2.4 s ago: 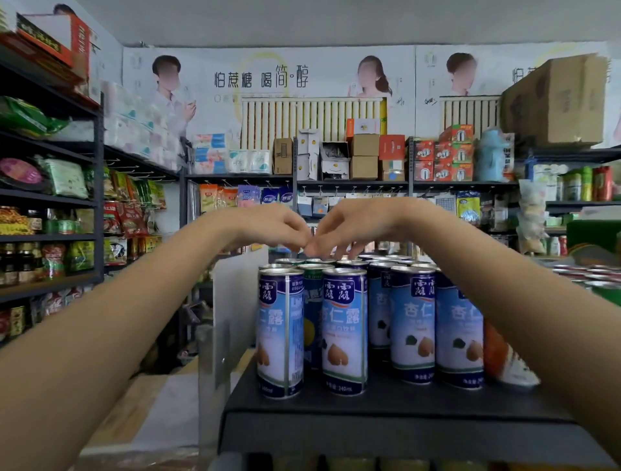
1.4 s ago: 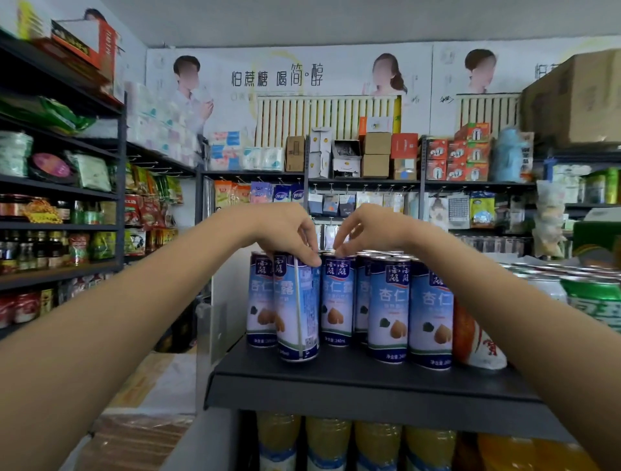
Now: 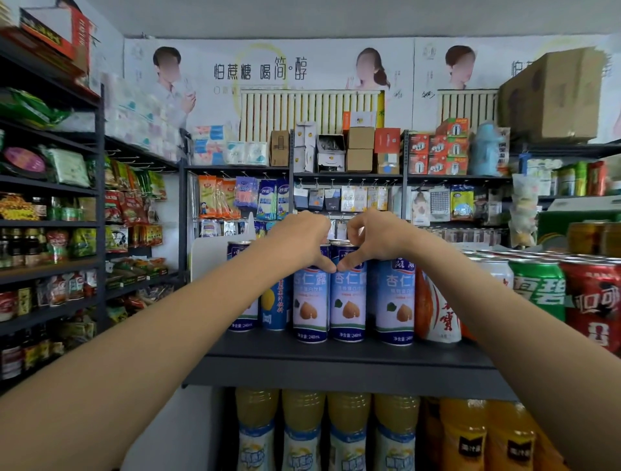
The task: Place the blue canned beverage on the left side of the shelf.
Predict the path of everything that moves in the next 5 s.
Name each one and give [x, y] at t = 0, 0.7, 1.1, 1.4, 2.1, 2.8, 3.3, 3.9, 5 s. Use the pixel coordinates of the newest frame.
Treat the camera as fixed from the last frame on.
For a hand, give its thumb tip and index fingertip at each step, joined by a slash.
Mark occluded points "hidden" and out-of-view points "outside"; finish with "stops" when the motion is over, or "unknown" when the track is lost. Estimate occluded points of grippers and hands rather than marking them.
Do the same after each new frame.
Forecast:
blue almond drink can: [243, 288] [243, 288] [243, 288] [243, 288] [243, 288] [246, 284] [251, 295] [288, 298] [272, 297]
blue almond drink can: [311, 295] [312, 307] [318, 312] [316, 289] [319, 295] [319, 295] [319, 295] [323, 294] [312, 289]
blue lemon can with green rim: [276, 296] [276, 296] [276, 296] [276, 296] [276, 296] [246, 295] [192, 300] stops
left hand: [338, 269]/[318, 242] [373, 281]/[357, 237] [370, 275]/[353, 231] [334, 307]/[299, 257] [320, 276]/[291, 228] [258, 267]/[235, 234] [258, 271]/[248, 240] [301, 277]/[282, 243] [280, 275]/[267, 241]
right hand: [335, 270]/[357, 247] [395, 281]/[394, 248] [387, 277]/[396, 234] [380, 318]/[406, 290] [382, 301]/[398, 291] [263, 249]/[255, 234] [278, 245]/[277, 236] [306, 271]/[304, 242] [315, 269]/[307, 236]

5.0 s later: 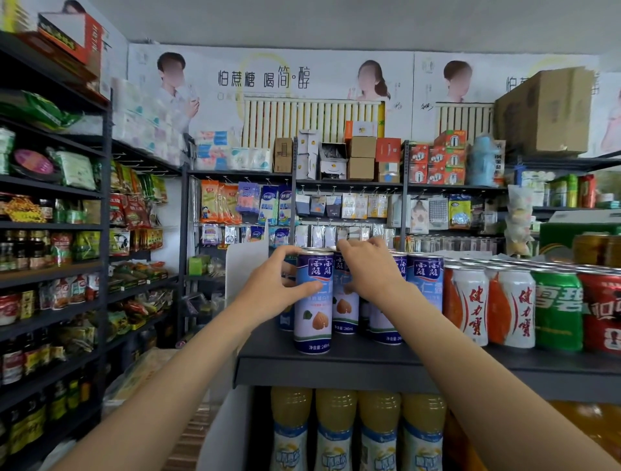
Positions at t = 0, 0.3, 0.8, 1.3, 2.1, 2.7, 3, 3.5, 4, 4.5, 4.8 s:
blue almond drink can: [313, 302] [314, 301] [348, 299] [353, 298] stops
blue almond drink can: [345, 294] [345, 293] [334, 304] [321, 315] [317, 289] [308, 292] [318, 295] [319, 295] [323, 296] [318, 303] [318, 303]
blue almond drink can: [384, 313] [384, 313] [386, 297] stops
blue almond drink can: [425, 291] [425, 291] [425, 291] [425, 291] [425, 291] [425, 291] [425, 291] [423, 300] [423, 302] [418, 306] [418, 306]
blue lemon can with green rim: [287, 299] [287, 299] [287, 299] [287, 299] [286, 285] [274, 287] [279, 287] [276, 266] stops
left hand: [322, 281]/[307, 249] [319, 282]/[306, 249] [356, 279]/[342, 247] [365, 273]/[362, 231] [303, 277]/[284, 249] [290, 272]/[271, 244] [289, 253]/[273, 228] [349, 290]/[312, 231] [365, 299]/[329, 236] [378, 244]/[378, 250] [371, 245]/[380, 251]
right hand: [347, 276]/[339, 244] [351, 261]/[343, 244] [388, 262]/[385, 254] [395, 250]/[388, 247] [323, 253]/[320, 246] [310, 253]/[311, 252] [320, 255]/[318, 254] [423, 268]/[422, 241] [421, 277]/[420, 250] [416, 249]/[406, 253] [418, 248]/[411, 251]

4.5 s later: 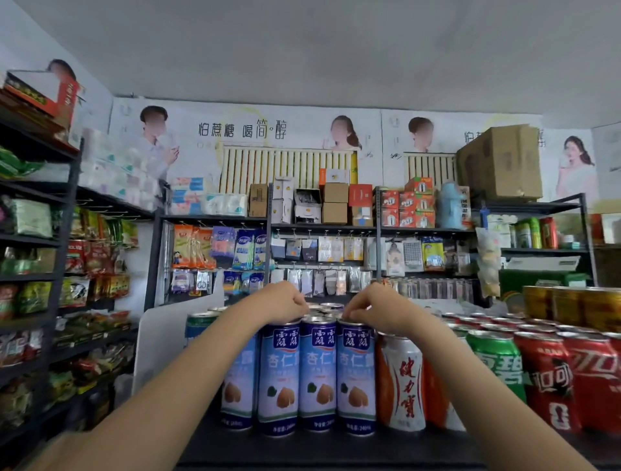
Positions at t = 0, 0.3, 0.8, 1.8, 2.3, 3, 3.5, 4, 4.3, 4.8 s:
left hand: [308, 306]/[311, 312] [303, 307]/[314, 313] [312, 309]/[319, 312] [305, 296]/[322, 300] [304, 298]/[329, 307] [302, 298]/[315, 301] [293, 302]/[308, 308] [307, 301]/[324, 307] [326, 293]/[340, 297] [340, 311]/[342, 311]
right hand: [348, 312]/[341, 315] [353, 310]/[346, 313] [356, 306]/[347, 305] [340, 294]/[321, 297] [335, 298]/[329, 304] [344, 294]/[337, 297] [350, 303]/[342, 308] [356, 310]/[353, 311] [362, 309]/[352, 308] [357, 321]/[346, 307]

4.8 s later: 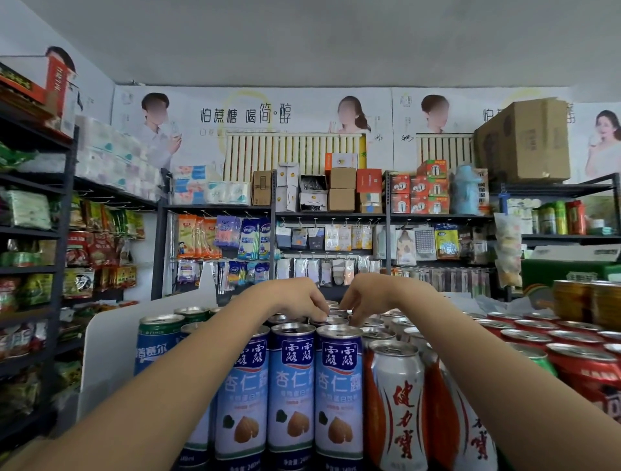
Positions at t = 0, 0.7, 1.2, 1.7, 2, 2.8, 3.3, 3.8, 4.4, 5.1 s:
blue almond drink can: [292, 395] [292, 395] [292, 395] [292, 395] [292, 395] [292, 395] [292, 395] [294, 391] [291, 380] [282, 390]
left hand: [326, 315]/[330, 314] [308, 307]/[323, 310] [303, 308]/[318, 310] [281, 280]/[301, 284] [256, 310]/[273, 316] [246, 305]/[275, 316] [251, 315]/[266, 312] [256, 316]/[263, 317] [263, 317]/[266, 320] [256, 317]/[259, 327]
right hand: [348, 327]/[337, 308] [353, 306]/[329, 305] [325, 307]/[322, 305] [330, 277]/[322, 277] [302, 303]/[295, 302] [299, 300]/[298, 304] [275, 315]/[286, 317] [290, 323]/[288, 321] [289, 308]/[286, 310] [284, 352]/[280, 330]

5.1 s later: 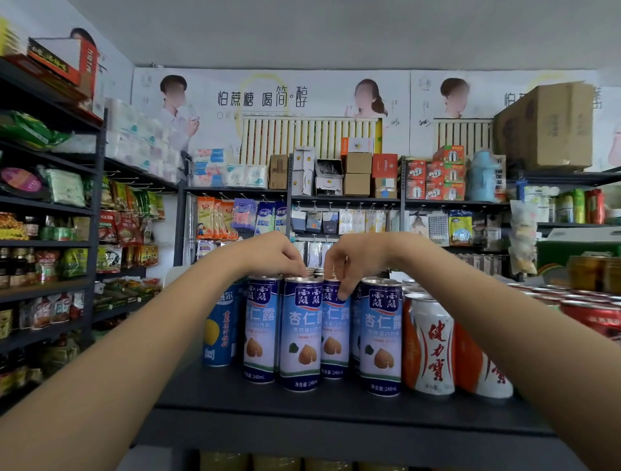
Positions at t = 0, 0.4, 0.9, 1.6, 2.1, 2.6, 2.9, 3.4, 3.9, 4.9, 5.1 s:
blue almond drink can: [302, 334] [302, 334] [304, 337] [337, 337] [338, 334] [341, 335] [335, 336] stops
blue almond drink can: [261, 329] [261, 329] [261, 329] [261, 329] [261, 329] [261, 329] [265, 329] [254, 328] [234, 329] [292, 331] [292, 330]
blue almond drink can: [335, 327] [333, 326] [294, 333] [294, 333] [294, 333] [294, 333] [294, 333] [294, 333] [286, 321] hidden hidden
left hand: [310, 270]/[312, 279] [306, 271]/[309, 275] [326, 308]/[327, 276] [349, 300]/[342, 285] [359, 359]/[355, 273] [355, 333]/[345, 258] [266, 306]/[254, 248] [268, 295]/[250, 279] [255, 297]/[235, 279] [303, 364]/[269, 287] [307, 367]/[269, 304]
right hand: [334, 299]/[329, 282] [328, 296]/[331, 278] [366, 312]/[362, 272] [378, 311]/[377, 283] [374, 342]/[375, 274] [370, 339]/[372, 266] [296, 328]/[298, 267] [308, 294]/[314, 261] [299, 284]/[292, 276] [349, 345]/[370, 311] [331, 366]/[349, 355]

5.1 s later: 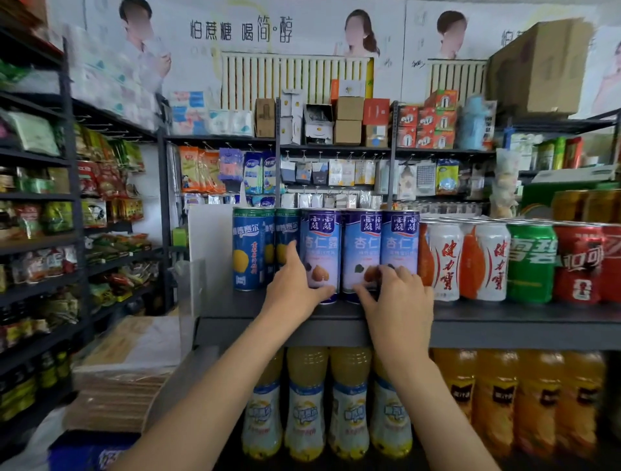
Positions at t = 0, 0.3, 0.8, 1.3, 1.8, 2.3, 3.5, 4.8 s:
blue lemon can with green rim: [249, 250] [249, 250] [249, 250] [249, 250] [252, 248] [240, 252] [261, 242] [241, 242]
blue lemon can with green rim: [286, 241] [286, 241] [286, 241] [286, 241] [275, 242] [266, 243] [280, 251] [264, 254]
left hand: [334, 286]/[294, 236] [338, 285]/[306, 251] [354, 276]/[301, 238] [317, 250]/[274, 208] [262, 254]/[233, 230] [251, 254]/[233, 230] [270, 257]/[253, 238] [252, 244]/[248, 225]
right hand: [357, 283]/[371, 274] [357, 273]/[374, 270] [385, 275]/[412, 277] [385, 255]/[411, 255] [266, 244]/[271, 218] [278, 235]/[273, 217] [267, 228]/[283, 207] [262, 226]/[269, 208]

